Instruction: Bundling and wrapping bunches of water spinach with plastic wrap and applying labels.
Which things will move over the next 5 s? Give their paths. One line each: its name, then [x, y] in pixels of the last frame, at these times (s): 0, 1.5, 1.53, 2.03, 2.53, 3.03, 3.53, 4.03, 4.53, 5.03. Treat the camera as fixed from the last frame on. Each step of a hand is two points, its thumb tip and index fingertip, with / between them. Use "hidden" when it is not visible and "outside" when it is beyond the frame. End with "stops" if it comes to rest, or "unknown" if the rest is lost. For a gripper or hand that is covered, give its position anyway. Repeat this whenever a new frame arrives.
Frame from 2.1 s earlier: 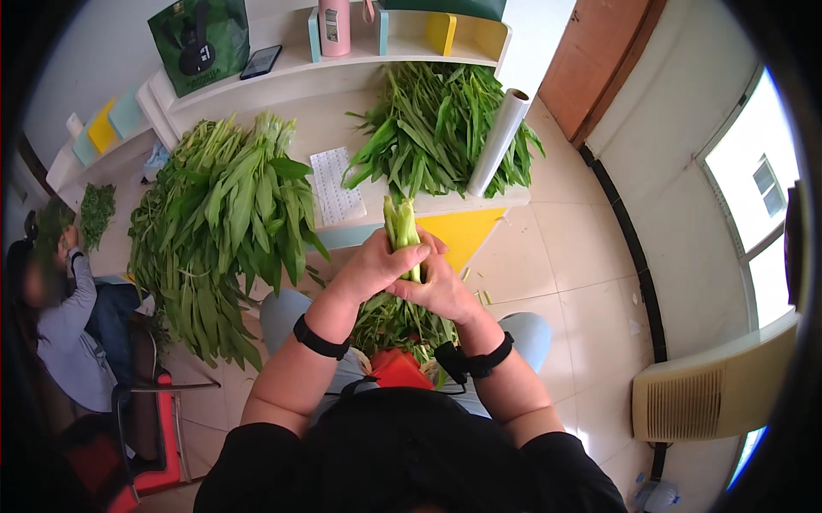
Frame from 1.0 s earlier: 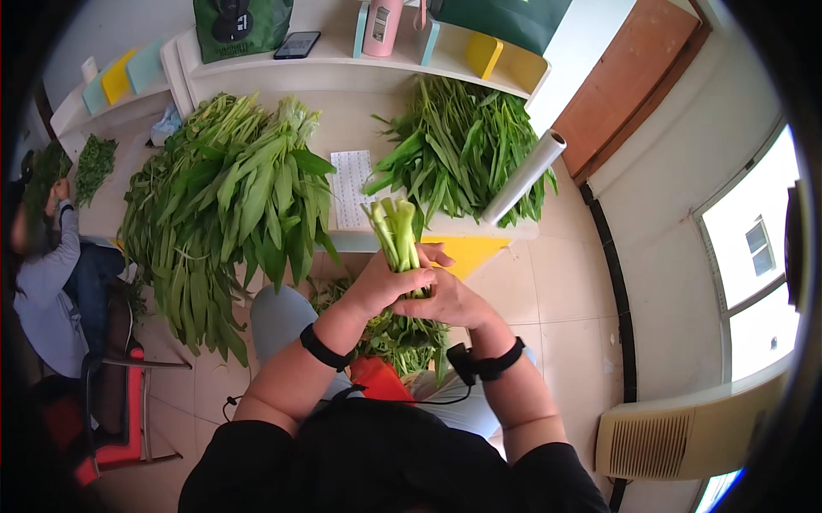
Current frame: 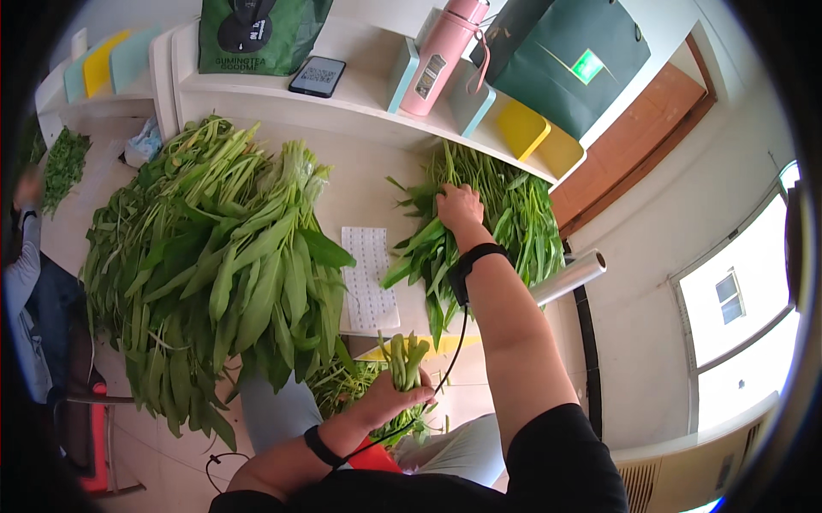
bunch of water spinach: [407, 391] [431, 402] [434, 403] [447, 411] [462, 429] [471, 443] [470, 448] [452, 431] [455, 418] [467, 423]
single water spinach stalk: hidden [485, 335] [488, 339] [483, 399] hidden hidden hidden hidden hidden hidden
left hand: [431, 393]/[429, 390] [458, 363]/[459, 332] [461, 365]/[459, 331] [476, 387]/[475, 374] [490, 433]/[491, 403] [484, 451]/[475, 435] [476, 456]/[474, 441] [484, 430]/[480, 394] [436, 395]/[428, 380] [498, 384]/[501, 353]
right hand: [440, 196]/[446, 185] [502, 373]/[502, 339] [499, 377]/[500, 344] [497, 387]/[504, 363] [509, 366]/[513, 353] [491, 415]/[488, 399] [485, 463]/[466, 410] [481, 400]/[473, 389] [518, 368]/[503, 361] [506, 388]/[489, 365]

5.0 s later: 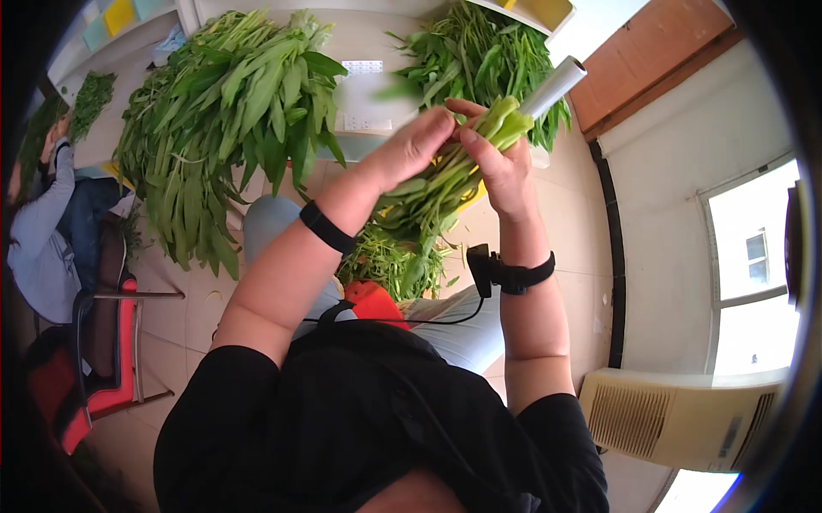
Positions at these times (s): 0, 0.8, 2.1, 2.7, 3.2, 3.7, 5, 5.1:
bunch of water spinach: [439, 186] [445, 204] [445, 198] [441, 179] [461, 123] [442, 103] [456, 122] [456, 120]
roll of plastic wrap: [539, 100] [539, 100] [539, 100] [539, 100] [539, 100] [539, 100] [603, 99] [600, 99]
left hand: [452, 114]/[475, 125] [479, 195]/[481, 178] [470, 201]/[477, 175] [461, 125]/[464, 130] [460, 70]/[469, 86] [444, 85]/[425, 75] [467, 117]/[442, 87] [467, 117]/[443, 88]
right hand: [470, 133]/[455, 119] [455, 138]/[449, 124] [480, 125]/[479, 119] [428, 195]/[475, 145] [464, 130]/[485, 86] [438, 98]/[445, 69] [576, 109]/[589, 94] [580, 110]/[591, 94]

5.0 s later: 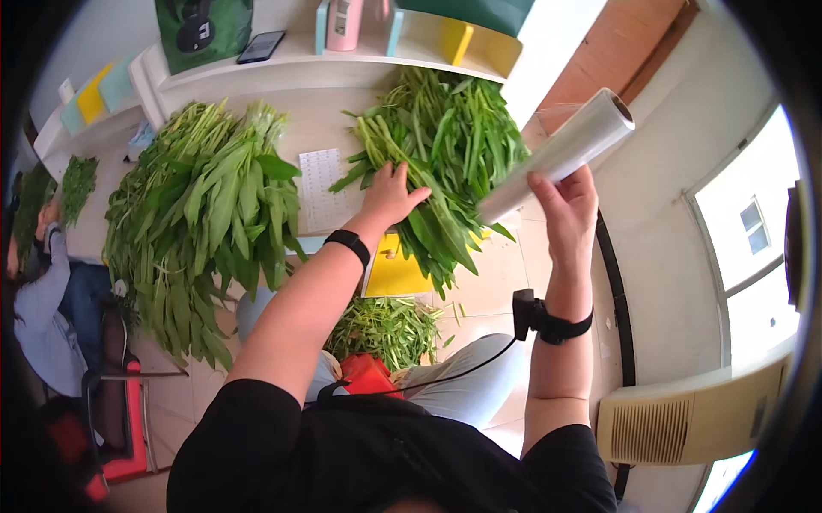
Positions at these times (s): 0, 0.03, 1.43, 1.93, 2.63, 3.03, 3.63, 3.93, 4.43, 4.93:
bunch of water spinach: [417, 199] [417, 196] [400, 170] stops
roll of plastic wrap: [557, 156] [553, 161] [424, 287] [426, 297] [441, 296] [444, 265] [394, 254] [398, 255] [385, 251] [372, 246]
piece of clear plastic wrap: hidden hidden [424, 245] [415, 276] [399, 277] [379, 260] [347, 283] [364, 301] [369, 304] [393, 307]
left hand: [427, 191]/[400, 162] [428, 191]/[401, 163] [414, 248]/[412, 251] [416, 246]/[411, 244] [375, 238]/[374, 238] [331, 239]/[337, 240] [304, 218]/[337, 160] [352, 252]/[381, 229] [377, 279]/[393, 256] [391, 266]/[387, 272]
right hand: [529, 177]/[543, 153] [531, 182]/[543, 156] [445, 291]/[426, 259] [455, 285]/[430, 272] [452, 288]/[441, 265] [436, 262]/[439, 233] [377, 279]/[383, 226] [388, 292]/[385, 227] [397, 279]/[376, 224] [392, 276]/[365, 224]

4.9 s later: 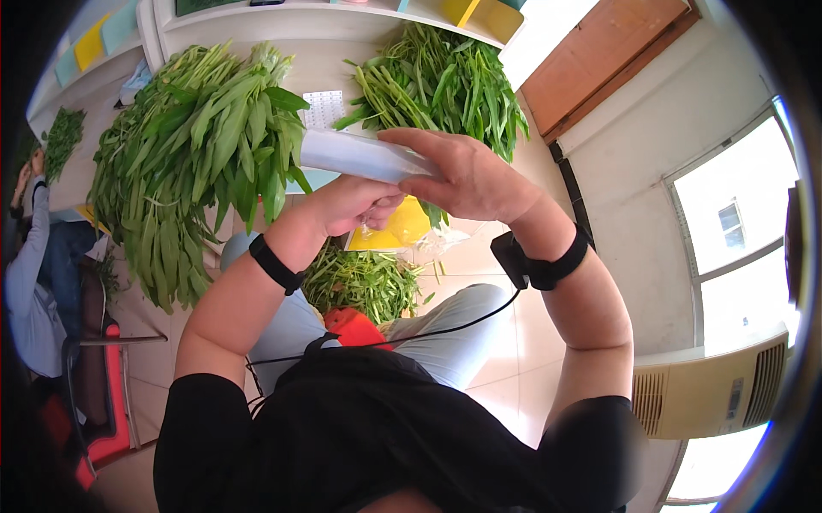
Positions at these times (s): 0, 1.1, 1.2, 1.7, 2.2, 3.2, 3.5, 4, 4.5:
roll of plastic wrap: [392, 163] [400, 159] [405, 157] [414, 153] [417, 146] [409, 132] [517, 103] [545, 119] [533, 132]
piece of clear plastic wrap: [408, 223] [423, 215] [425, 214] [435, 207] [431, 199] [416, 202] [452, 250] [362, 237] [363, 223]
left hand: [404, 187]/[401, 193] [436, 202]/[443, 202] [437, 203]/[446, 203] [460, 200]/[455, 218] [460, 198]/[447, 217] [444, 227]/[437, 228] [478, 262]/[468, 259] [378, 239]/[368, 254] [377, 226]/[369, 240]
right hand: [413, 187]/[391, 137] [407, 184]/[402, 142] [415, 177]/[406, 141] [407, 171]/[408, 140] [407, 167]/[411, 125] [401, 159]/[413, 108] [507, 95]/[522, 76] [537, 115]/[556, 113] [524, 128]/[544, 128]

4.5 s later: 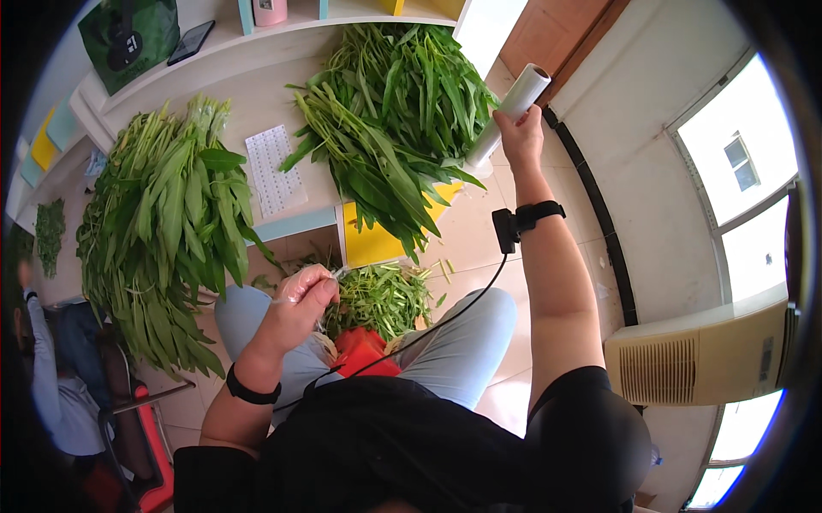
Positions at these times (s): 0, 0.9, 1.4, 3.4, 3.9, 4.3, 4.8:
piece of clear plastic wrap: [319, 282] [335, 262] [351, 274] [382, 264] [373, 267] [371, 264] [375, 274]
left hand: [332, 283]/[330, 296] [302, 246]/[354, 216] [309, 258]/[335, 264] [303, 239]/[352, 248] [305, 245]/[312, 255] [289, 244]/[302, 255] [292, 255]/[336, 291]
right hand: [496, 114]/[520, 109] [352, 266]/[346, 264] [384, 244]/[361, 249] [463, 234]/[437, 232] [451, 251]/[430, 252] [472, 245]/[446, 246] [471, 243]/[448, 244]

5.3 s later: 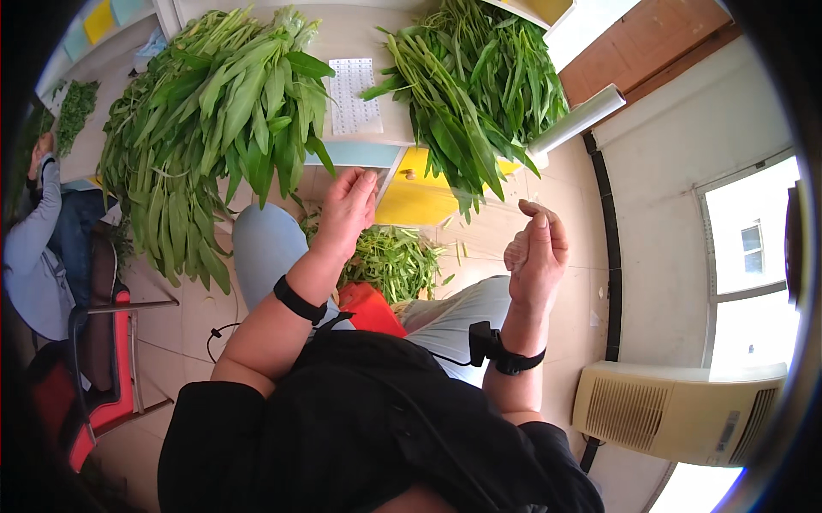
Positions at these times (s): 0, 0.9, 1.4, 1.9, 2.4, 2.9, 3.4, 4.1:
bunch of water spinach: [441, 113] [441, 113] [426, 110] [423, 116] [417, 115] [420, 109] [446, 107] [455, 194]
piece of clear plastic wrap: [450, 203] [546, 239] [549, 233] [545, 234] [541, 235] [546, 242] [551, 248] [553, 226]
left hand: [372, 172]/[374, 187] [396, 43]/[389, 49] [411, 47]/[388, 71] [417, 57]/[400, 67] [405, 65]/[395, 63] [402, 54]/[384, 47] [421, 42]/[419, 39] [475, 190]/[489, 136]
right hand: [542, 213]/[522, 204] [581, 239]/[566, 230] [581, 240]/[569, 234] unknown

